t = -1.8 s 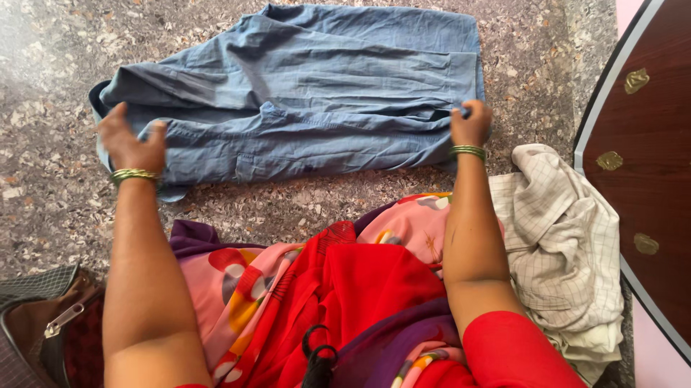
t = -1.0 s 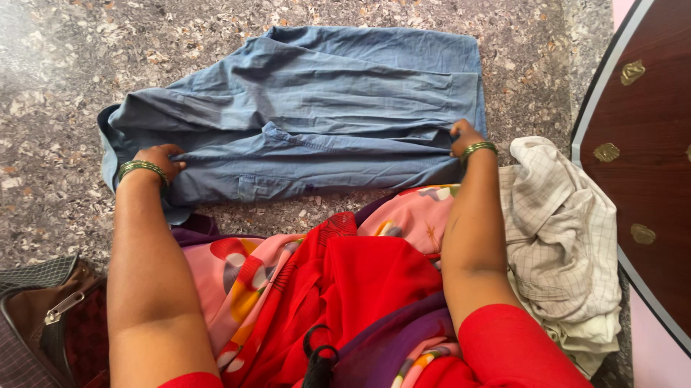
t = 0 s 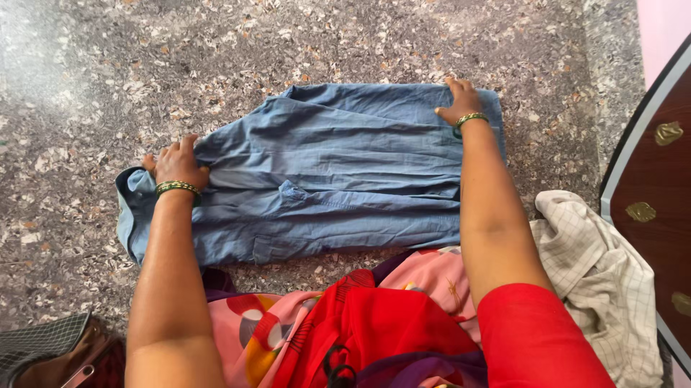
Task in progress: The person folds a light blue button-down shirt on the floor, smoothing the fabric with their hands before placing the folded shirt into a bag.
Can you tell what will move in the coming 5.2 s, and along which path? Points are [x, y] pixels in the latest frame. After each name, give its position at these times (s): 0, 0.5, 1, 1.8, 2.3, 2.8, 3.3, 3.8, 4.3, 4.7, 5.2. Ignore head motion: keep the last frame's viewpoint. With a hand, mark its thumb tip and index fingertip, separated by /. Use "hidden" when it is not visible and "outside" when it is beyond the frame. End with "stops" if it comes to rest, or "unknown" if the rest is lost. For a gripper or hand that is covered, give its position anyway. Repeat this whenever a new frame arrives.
light blue button-down shirt: [313, 179] [312, 190] [311, 214] [316, 202] [308, 207] [306, 206] [304, 202] stops
left hand: [204, 169]/[194, 137] [185, 171]/[188, 162] [205, 197]/[189, 166] [233, 153]/[242, 147] [234, 157]/[238, 158] [226, 184]/[232, 176] [341, 214]/[343, 183] [338, 211]/[338, 179] [335, 210]/[334, 179] [320, 200]/[314, 170] [332, 295]/[324, 262]
right hand: [438, 107]/[451, 76] [476, 145]/[472, 136] [475, 202]/[475, 191] [537, 136]/[540, 132] [512, 170]/[507, 164] [499, 216]/[488, 206] [413, 173]/[423, 151] [409, 163]/[415, 140] [437, 156]/[447, 136] [474, 177]/[513, 173] [460, 190]/[490, 174]

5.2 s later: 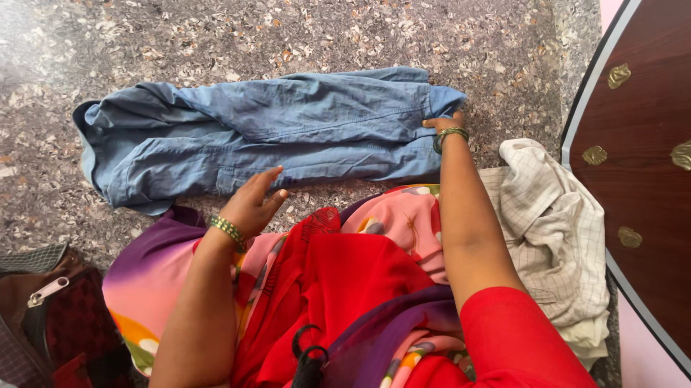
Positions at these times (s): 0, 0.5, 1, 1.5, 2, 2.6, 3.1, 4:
light blue button-down shirt: [270, 135] [264, 140] [255, 143] [255, 144] [267, 144] [230, 144] [234, 146] [274, 142]
left hand: [285, 191]/[278, 163] [278, 184]/[269, 165] [282, 181]/[274, 164] [285, 182]/[277, 164] [299, 193]/[296, 164] [281, 173]/[277, 161] [285, 173]/[282, 157] [283, 161]/[284, 157]
right hand: [422, 121]/[452, 108] [422, 131]/[447, 117] [421, 135]/[436, 124] [419, 136]/[434, 126] [437, 125]/[446, 114] [299, 177]/[302, 163] [286, 201]/[294, 141] [422, 131]/[435, 119]

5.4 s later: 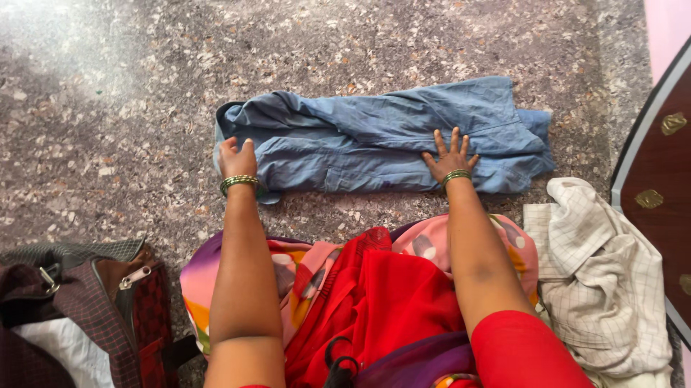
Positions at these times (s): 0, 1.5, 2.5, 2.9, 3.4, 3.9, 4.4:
light blue button-down shirt: [373, 142] [374, 137] [344, 127] [339, 128] [316, 120] [321, 120] [323, 114]
left hand: [251, 141]/[233, 140] [239, 147]/[229, 144] [367, 172]/[372, 135] [353, 183]/[361, 144] [322, 170]/[330, 136] [356, 154]/[355, 137] [359, 157]/[359, 146]
right hand: [422, 156]/[437, 130] [376, 158]/[384, 133] [406, 153]/[414, 132] [387, 162]/[394, 135] [375, 169]/[374, 144] [438, 155]/[439, 127] [471, 112]/[464, 103]

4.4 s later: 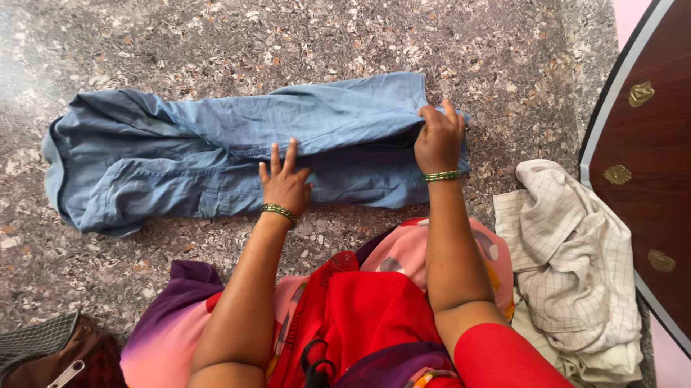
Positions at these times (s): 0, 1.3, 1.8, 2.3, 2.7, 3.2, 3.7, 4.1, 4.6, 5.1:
light blue button-down shirt: [257, 153] [254, 161] [249, 159] [252, 160] [250, 160] [251, 160] [246, 163] [254, 158] [257, 160] [260, 159]
left hand: [312, 190]/[310, 176] [287, 164]/[276, 150] [287, 164]/[275, 150] [286, 164]/[274, 148] [286, 163]/[274, 145] [290, 175]/[281, 161] [312, 185]/[303, 157] [311, 200]/[304, 166] stops
right hand: [429, 123]/[420, 113] [403, 145]/[400, 105] [447, 126]/[452, 110] [465, 110]/[472, 115] [452, 115]/[445, 106] [441, 152]/[444, 144] [431, 172]/[440, 169] [347, 144]/[361, 115] [405, 117]/[431, 100] [437, 114]/[440, 119]

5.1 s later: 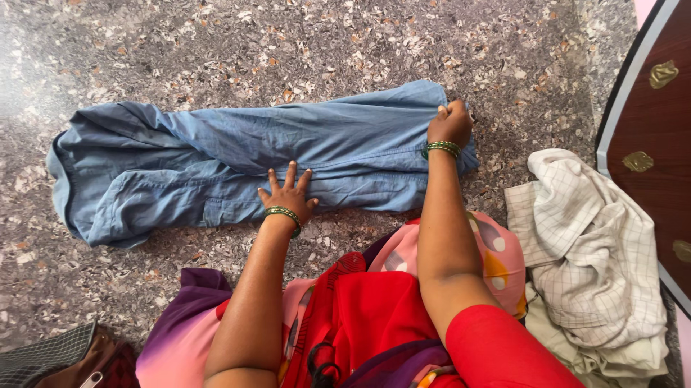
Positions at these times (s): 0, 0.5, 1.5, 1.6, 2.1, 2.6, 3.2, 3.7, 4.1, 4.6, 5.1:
light blue button-down shirt: [265, 164] [264, 163] [269, 166] [269, 166] [273, 162] [265, 160] [256, 162] [254, 165] [234, 167] [228, 171] [247, 166]
right hand: [443, 109]/[445, 115] [446, 110]/[451, 112] [393, 122]/[404, 105] [399, 123]/[410, 99] [416, 156]/[445, 131] [411, 135]/[462, 121] [412, 141]/[434, 127] [410, 131]/[437, 111] [323, 180]/[336, 135] [332, 179]/[351, 129] [465, 135]/[476, 117]

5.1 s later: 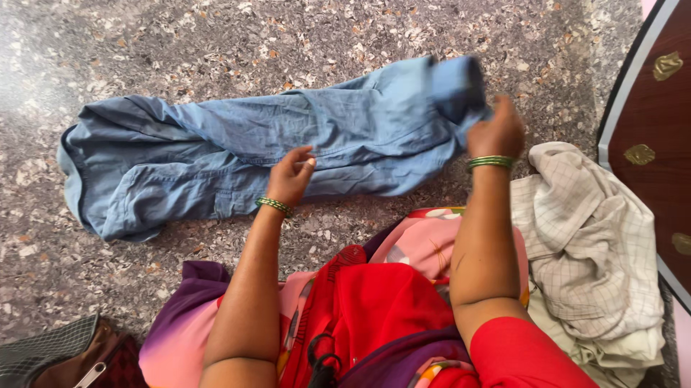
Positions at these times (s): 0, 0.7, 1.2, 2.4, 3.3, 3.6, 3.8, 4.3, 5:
light blue button-down shirt: [261, 154] [274, 149] [277, 151] [278, 153] [276, 157] [283, 155] [283, 150] [282, 146] [278, 143]
left hand: [317, 164]/[315, 148] [298, 173]/[291, 137] [216, 138]/[223, 117] [238, 126]/[240, 115] [254, 157]/[259, 146] [248, 177]/[247, 164] [276, 198]/[264, 181] [314, 199]/[305, 177] [311, 187]/[305, 171]
right hand: [481, 121]/[492, 102] [429, 130]/[423, 122] [468, 85]/[475, 87] [478, 89]/[486, 85] [445, 166]/[448, 161] [437, 174]/[444, 170] [405, 156]/[419, 131] [383, 131]/[403, 99] [413, 120]/[464, 97]

